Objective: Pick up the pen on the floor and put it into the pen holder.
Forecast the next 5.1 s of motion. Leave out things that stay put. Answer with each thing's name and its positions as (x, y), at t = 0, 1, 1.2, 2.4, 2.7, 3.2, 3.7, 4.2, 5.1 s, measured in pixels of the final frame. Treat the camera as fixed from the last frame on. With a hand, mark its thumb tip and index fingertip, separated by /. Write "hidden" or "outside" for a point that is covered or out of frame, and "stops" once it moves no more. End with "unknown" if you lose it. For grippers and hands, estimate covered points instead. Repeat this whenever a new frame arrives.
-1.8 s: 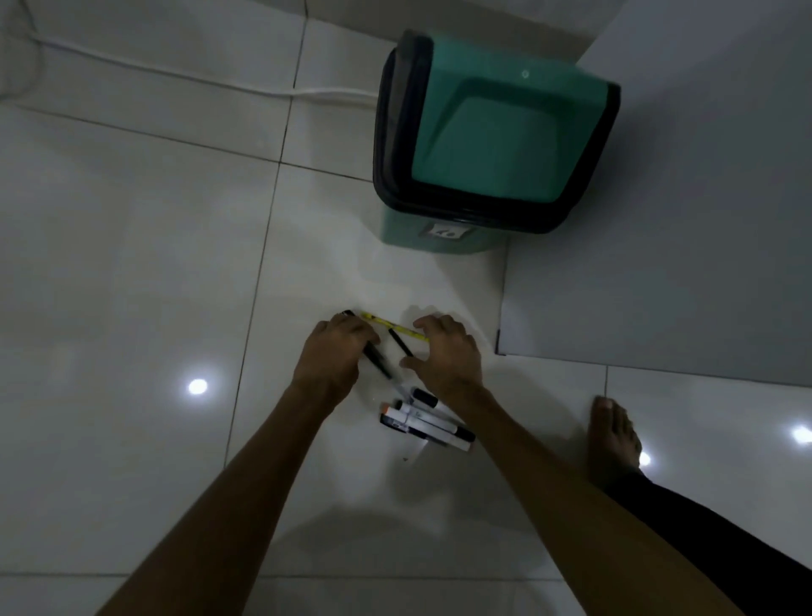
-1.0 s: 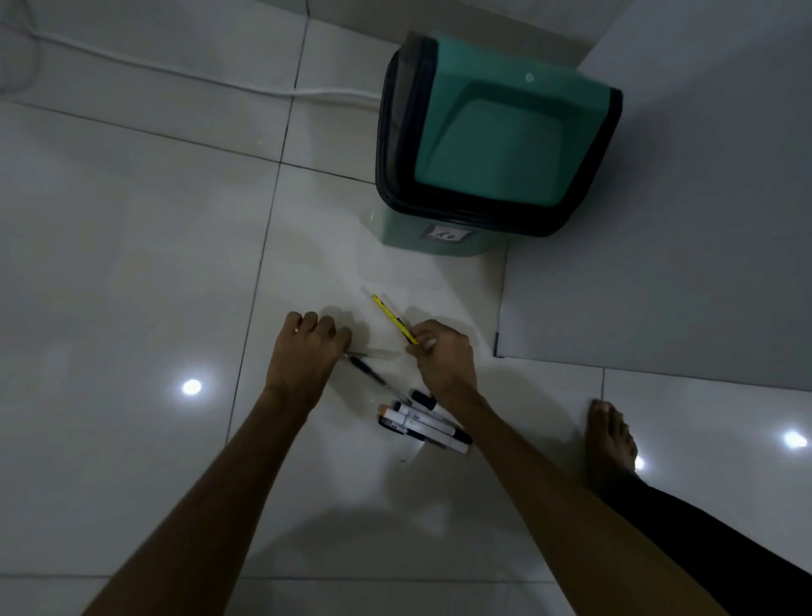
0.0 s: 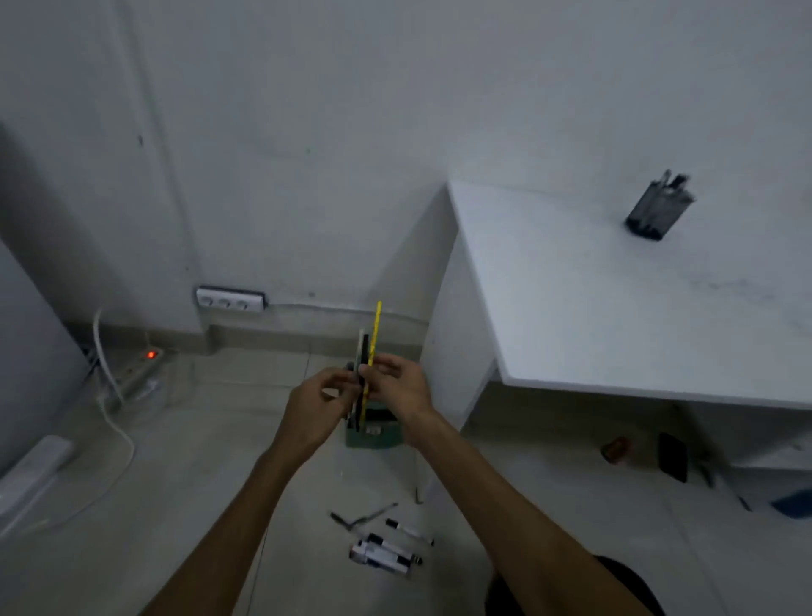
bunch of yellow pencil and pens: (367, 368) (621, 249) (647, 224) (669, 189) (668, 196) stops
left hand: (356, 386)/(357, 383) (642, 240)/(638, 235) (667, 210)/(669, 205) (688, 162)/(684, 165) (681, 161)/(676, 155) (674, 184)/(660, 172) (624, 247)/(600, 216) (458, 318)/(427, 272) (330, 441)/(316, 421)
right hand: (362, 371)/(367, 366) (644, 238)/(634, 239) (675, 204)/(662, 208) (692, 169)/(689, 165) (701, 176)/(709, 161) (702, 202)/(713, 192) (644, 256)/(659, 240) (511, 303)/(529, 268) (356, 431)/(363, 415)

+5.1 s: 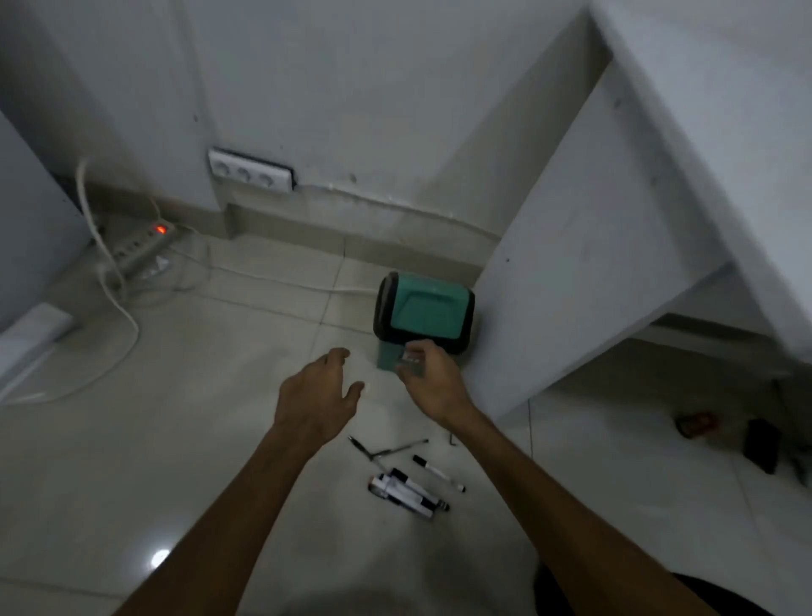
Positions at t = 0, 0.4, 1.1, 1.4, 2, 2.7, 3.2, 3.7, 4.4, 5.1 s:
bunch of two pens and a black-capped marker: (406, 455) (406, 455) (409, 455) (395, 454) (392, 425) (414, 382) (683, 157) outside outside outside
left hand: (361, 376)/(344, 345) (368, 435)/(362, 414) (363, 452)/(375, 438) (357, 447)/(368, 437) (346, 442)/(347, 435) (405, 391)/(407, 376) (787, 106)/(794, 91) outside outside outside
right hand: (397, 367)/(408, 347) (402, 428)/(401, 420) (431, 469)/(431, 462) (413, 449)/(403, 446) (396, 431)/(398, 423) (415, 376)/(422, 358) (797, 89)/(729, 86) outside outside outside

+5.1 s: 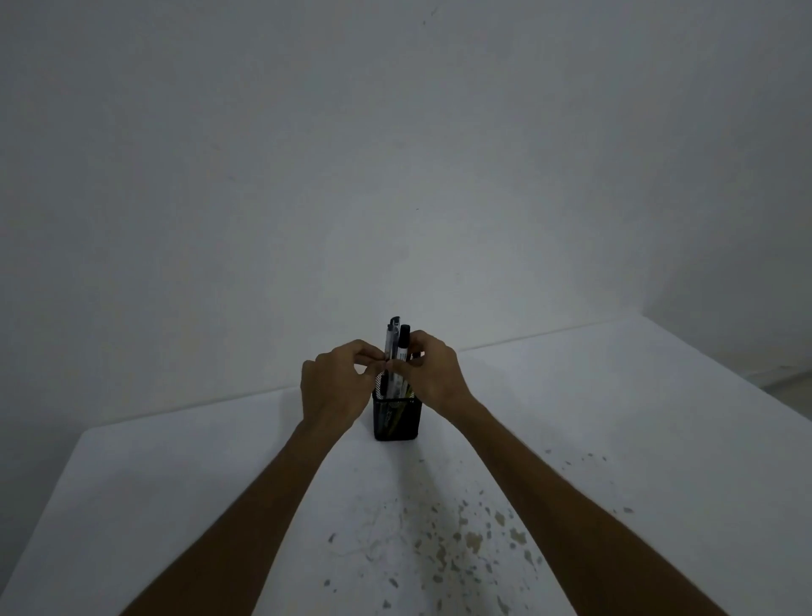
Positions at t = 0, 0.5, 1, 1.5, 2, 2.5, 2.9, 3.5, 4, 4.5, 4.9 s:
bunch of two pens and a black-capped marker: (396, 359) (400, 386) stops
left hand: (380, 360)/(379, 358) (363, 394)/(360, 380) (273, 585)/(259, 536) outside unknown
right hand: (387, 363)/(398, 347) (425, 378)/(423, 344) (345, 555)/(362, 505) outside unknown

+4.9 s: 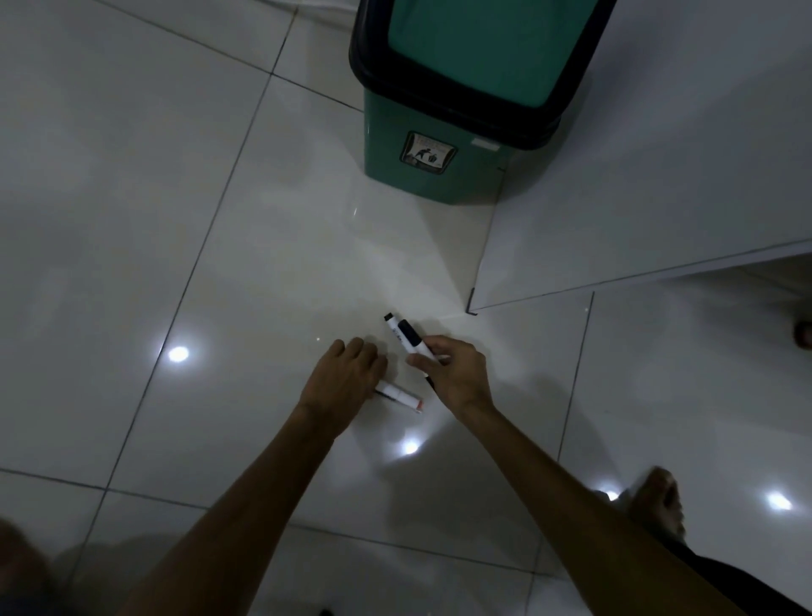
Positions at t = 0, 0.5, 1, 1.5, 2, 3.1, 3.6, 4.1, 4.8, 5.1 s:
bunch of white markers and a pen: (406, 368) (409, 362) (388, 378) hidden hidden hidden hidden hidden hidden hidden
left hand: (369, 377)/(379, 355) (353, 381)/(348, 367) (364, 359)/(376, 358) unknown
right hand: (407, 357)/(413, 344) (417, 357)/(422, 349) (398, 361)/(392, 349) unknown

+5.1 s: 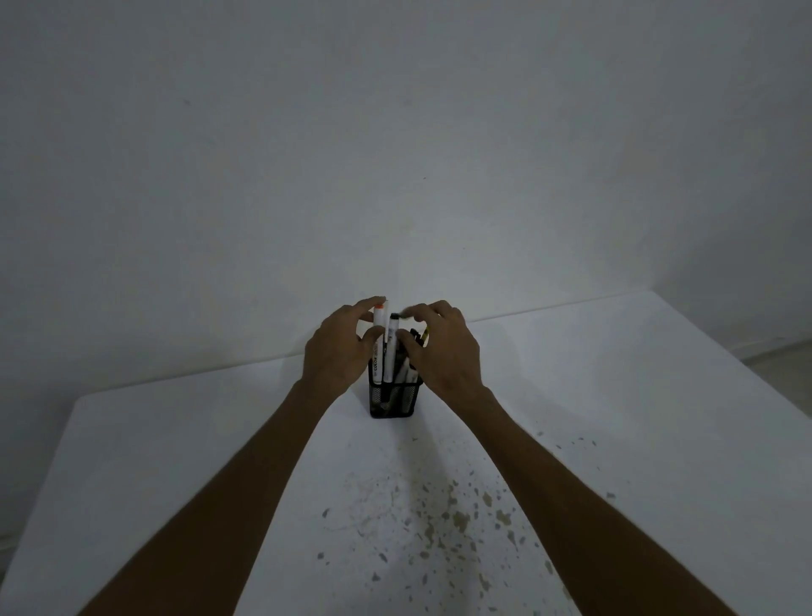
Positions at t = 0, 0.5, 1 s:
left hand: (380, 325)/(380, 293) (386, 337)/(383, 326) (380, 335)/(385, 303)
right hand: (402, 331)/(405, 310) (400, 342)/(402, 328) (404, 349)/(397, 343)

